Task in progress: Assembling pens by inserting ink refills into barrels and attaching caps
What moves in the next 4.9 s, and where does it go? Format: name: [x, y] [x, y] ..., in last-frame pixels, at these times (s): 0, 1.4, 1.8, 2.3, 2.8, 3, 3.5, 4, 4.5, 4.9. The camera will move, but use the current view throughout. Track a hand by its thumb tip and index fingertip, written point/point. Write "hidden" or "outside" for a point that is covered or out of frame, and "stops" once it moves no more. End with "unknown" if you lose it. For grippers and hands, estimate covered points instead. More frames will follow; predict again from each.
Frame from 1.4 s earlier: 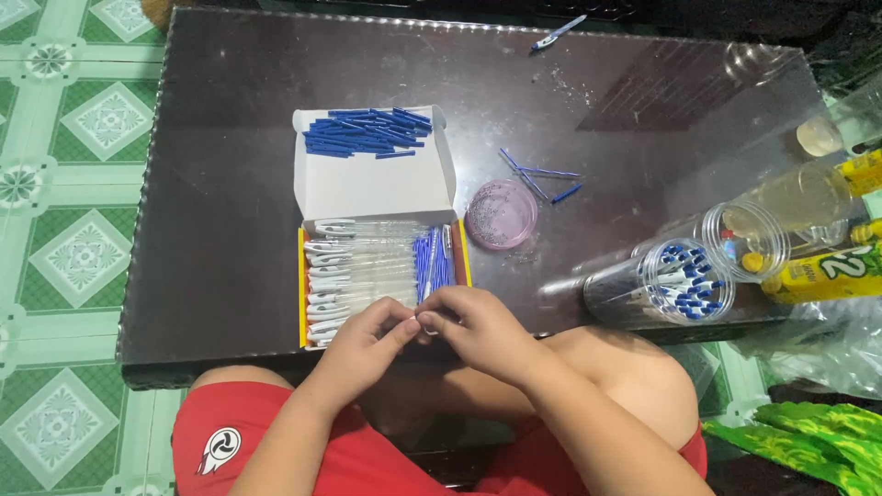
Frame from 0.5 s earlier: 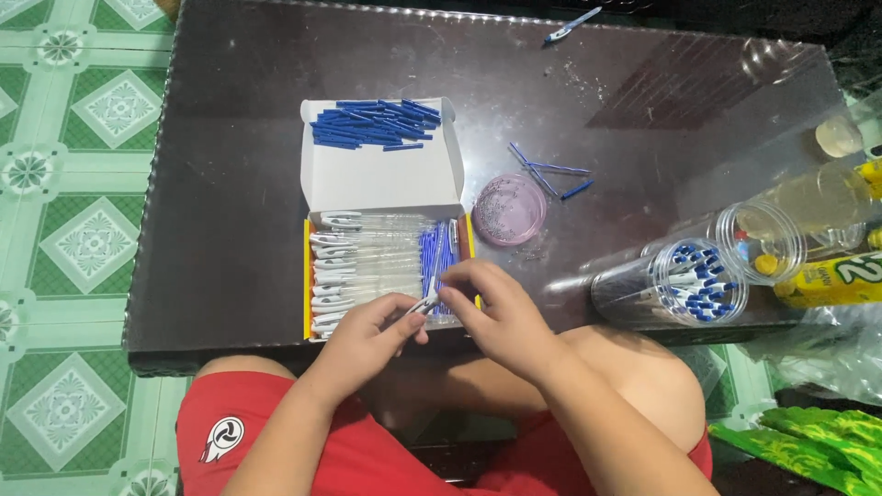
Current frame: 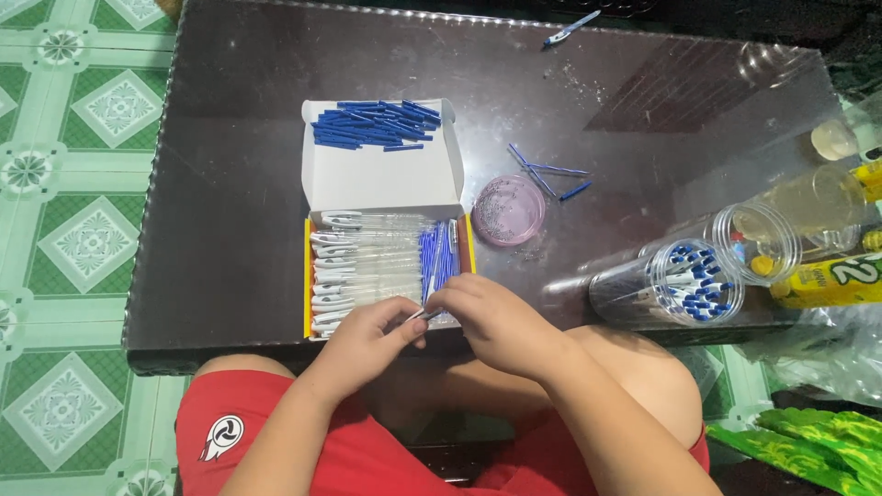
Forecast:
assembled clear pen with white clip and blue button: [413, 317] [819, 289] [727, 261] [707, 270] hidden hidden hidden hidden hidden hidden
left hand: [423, 321]/[429, 320] [427, 311]/[429, 321] [425, 307]/[428, 316] [419, 305]/[425, 305] [403, 300]/[403, 286] [402, 299]/[407, 279] [401, 300]/[404, 288] [397, 300]/[406, 283] [392, 296]/[403, 275] [396, 278]/[398, 243]
right hand: [458, 303]/[430, 307] outside/[877, 265] [756, 240]/[782, 237] [741, 240]/[740, 245] [490, 313]/[482, 298] [459, 316]/[448, 310] [441, 294]/[425, 288] [446, 285]/[443, 278] [439, 288]/[437, 281] [432, 287]/[432, 275]

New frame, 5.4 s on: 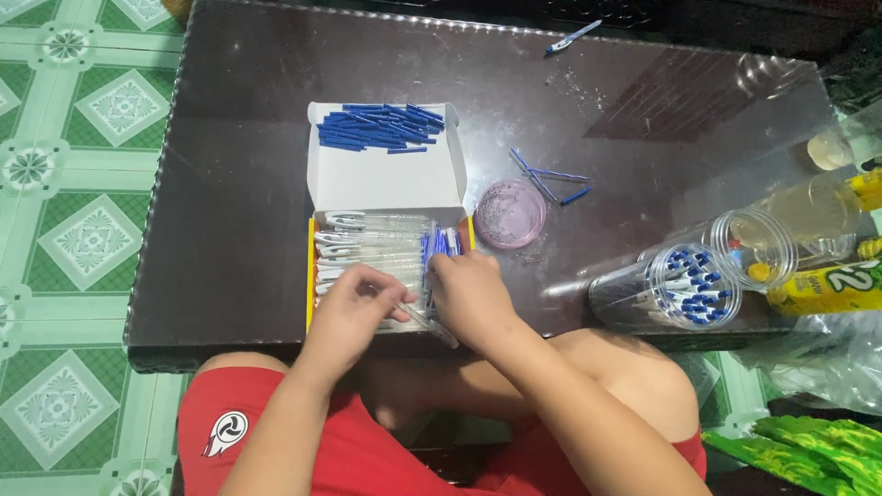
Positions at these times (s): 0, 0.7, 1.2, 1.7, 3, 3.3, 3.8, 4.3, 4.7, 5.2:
clear pen barrel with white clip: [423, 320] [442, 343] [506, 482] hidden [458, 316] [457, 310] [459, 313] [462, 317] [464, 318] [469, 328]
left hand: [399, 288]/[394, 285] [405, 299]/[415, 289] [513, 457]/[521, 465] outside [449, 338]/[467, 316] [444, 332]/[461, 310] [446, 332]/[461, 313] [449, 335]/[468, 317] [448, 337]/[467, 319] [453, 344]/[472, 329]
right hand: [437, 279]/[434, 273] [499, 238]/[497, 219] [505, 243]/[490, 229] [502, 234]/[497, 235] [511, 227]/[503, 217] [508, 226]/[497, 218] [507, 226]/[497, 211] [507, 224]/[490, 218] [512, 229]/[502, 201] [513, 233]/[502, 214]

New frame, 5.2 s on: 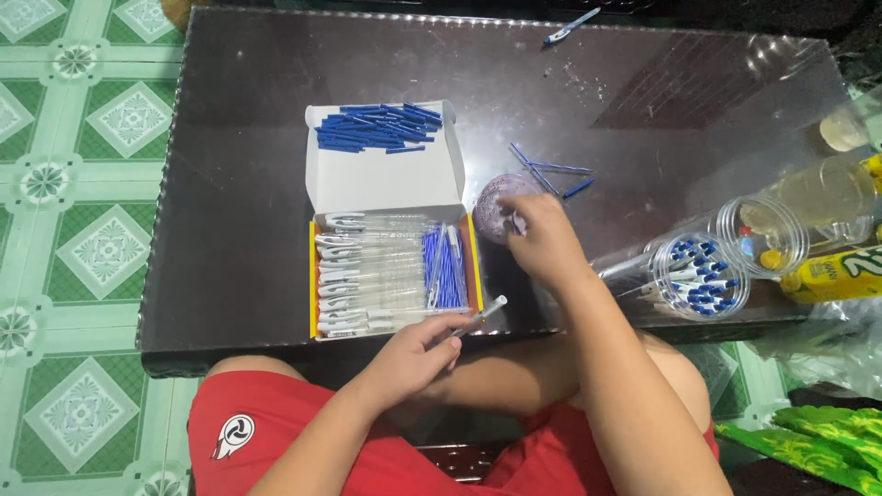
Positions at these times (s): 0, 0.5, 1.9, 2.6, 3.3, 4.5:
clear pen barrel with white clip: [470, 322] [461, 310] [437, 329] [421, 320] [429, 328] [415, 322]
thin blue ink refill: hidden hidden [432, 275] [494, 251] [490, 254] [426, 277]
left hand: [454, 339]/[474, 323] [454, 319]/[463, 334] [441, 309]/[457, 316] [421, 294]/[434, 294] [430, 299]/[445, 299] [418, 293]/[433, 294]
right hand: [511, 226]/[500, 207] [500, 278]/[487, 270] [456, 315]/[446, 295] [481, 262]/[472, 256] [490, 247]/[483, 244] [449, 181]/[429, 170]

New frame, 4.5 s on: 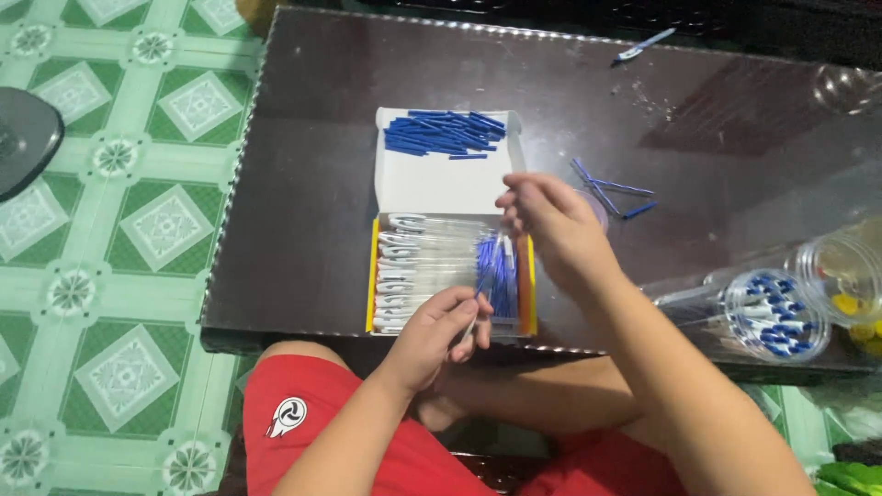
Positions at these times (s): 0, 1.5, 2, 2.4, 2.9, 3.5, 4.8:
clear pen barrel with white clip: [467, 329] [463, 340] [465, 342] [466, 339] [468, 345] [471, 347] [476, 366]
thin blue ink refill: [482, 287] [494, 303] [498, 303] [499, 300] [507, 303] [510, 308] [472, 370]
dark blue pen plunger cap: hidden [547, 281] [543, 278] [563, 289] [556, 275] [549, 281] [520, 325]
left hand: [474, 301]/[487, 303] [487, 312]/[501, 317] [488, 313]/[503, 317] [489, 312]/[504, 318] [492, 317]/[506, 323] [499, 319]/[512, 321] [496, 343]/[521, 329]
right hand: [518, 195]/[496, 181] [573, 269]/[566, 259] [574, 263]/[562, 257] [560, 272]/[548, 266] [548, 277]/[536, 272] [535, 290]/[539, 266] [531, 309]/[516, 305]

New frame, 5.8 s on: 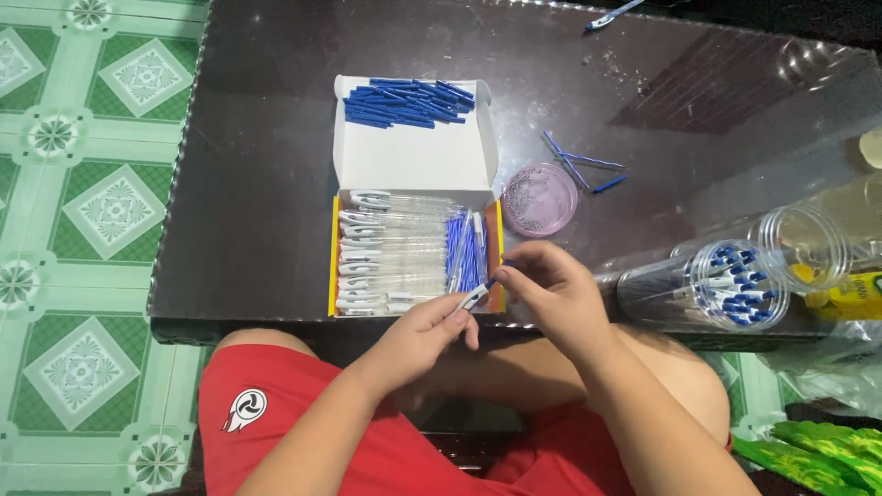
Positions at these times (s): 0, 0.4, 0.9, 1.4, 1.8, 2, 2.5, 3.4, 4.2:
clear pen barrel with white clip: [452, 316] [457, 310] [451, 312] [448, 312] [449, 316] [449, 314] [456, 310] [457, 325] [452, 339]
dark blue pen plunger cap: [491, 284] [515, 277] [505, 290] [497, 291] [496, 296] [496, 294] [505, 280] stops
left hand: [459, 309]/[482, 301] [470, 307]/[477, 323] [466, 312]/[475, 318] [458, 311]/[465, 328] [460, 313]/[465, 328] [460, 313]/[467, 331] [466, 306]/[475, 320] [463, 314]/[487, 317] [468, 318]/[492, 313]
right hand: [499, 271]/[504, 256] [531, 261]/[531, 257] [519, 278]/[521, 286] [509, 288]/[502, 282] [502, 296]/[495, 296] [503, 293]/[498, 291] [515, 270]/[515, 270] [508, 276]/[501, 273] [508, 269]/[505, 259]

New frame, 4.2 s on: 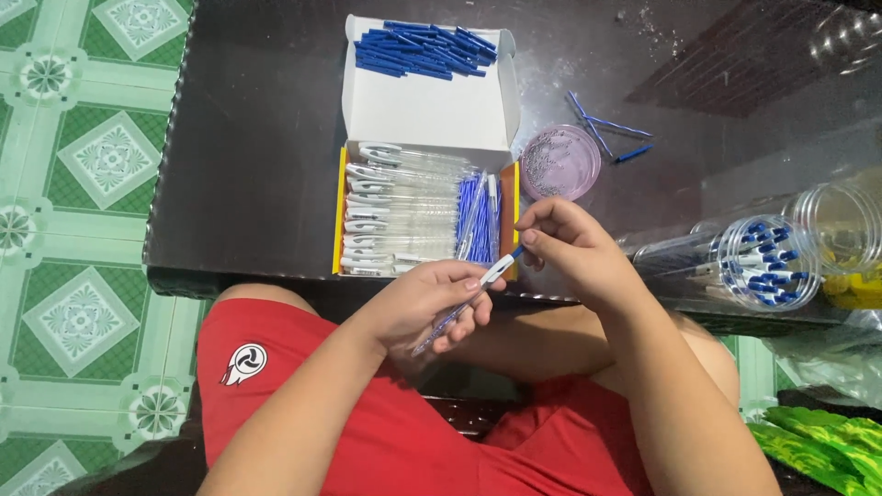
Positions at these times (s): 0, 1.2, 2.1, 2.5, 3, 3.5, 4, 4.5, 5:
clear pen barrel with white clip: [460, 306] [459, 307] [476, 301] [474, 295] [485, 293] [486, 296] [485, 302] stops
dark blue pen plunger cap: [518, 252] [519, 255] [510, 272] [523, 264] [527, 264] [527, 265] [541, 260] [528, 275] [528, 281]
left hand: [478, 285]/[503, 282] [477, 282]/[505, 285] [480, 302]/[495, 284] [492, 293]/[504, 269] [497, 288]/[515, 263] [494, 296]/[510, 274] [490, 304]/[518, 268] [486, 307]/[513, 276] [491, 304]/[515, 288]
right hand: [524, 236]/[520, 226] [524, 242]/[516, 234] [507, 253]/[492, 261] [524, 249]/[508, 249] [535, 258]/[525, 250] [537, 254]/[527, 257] [562, 242]/[549, 232] [544, 266]/[528, 270] [541, 266]/[528, 279]

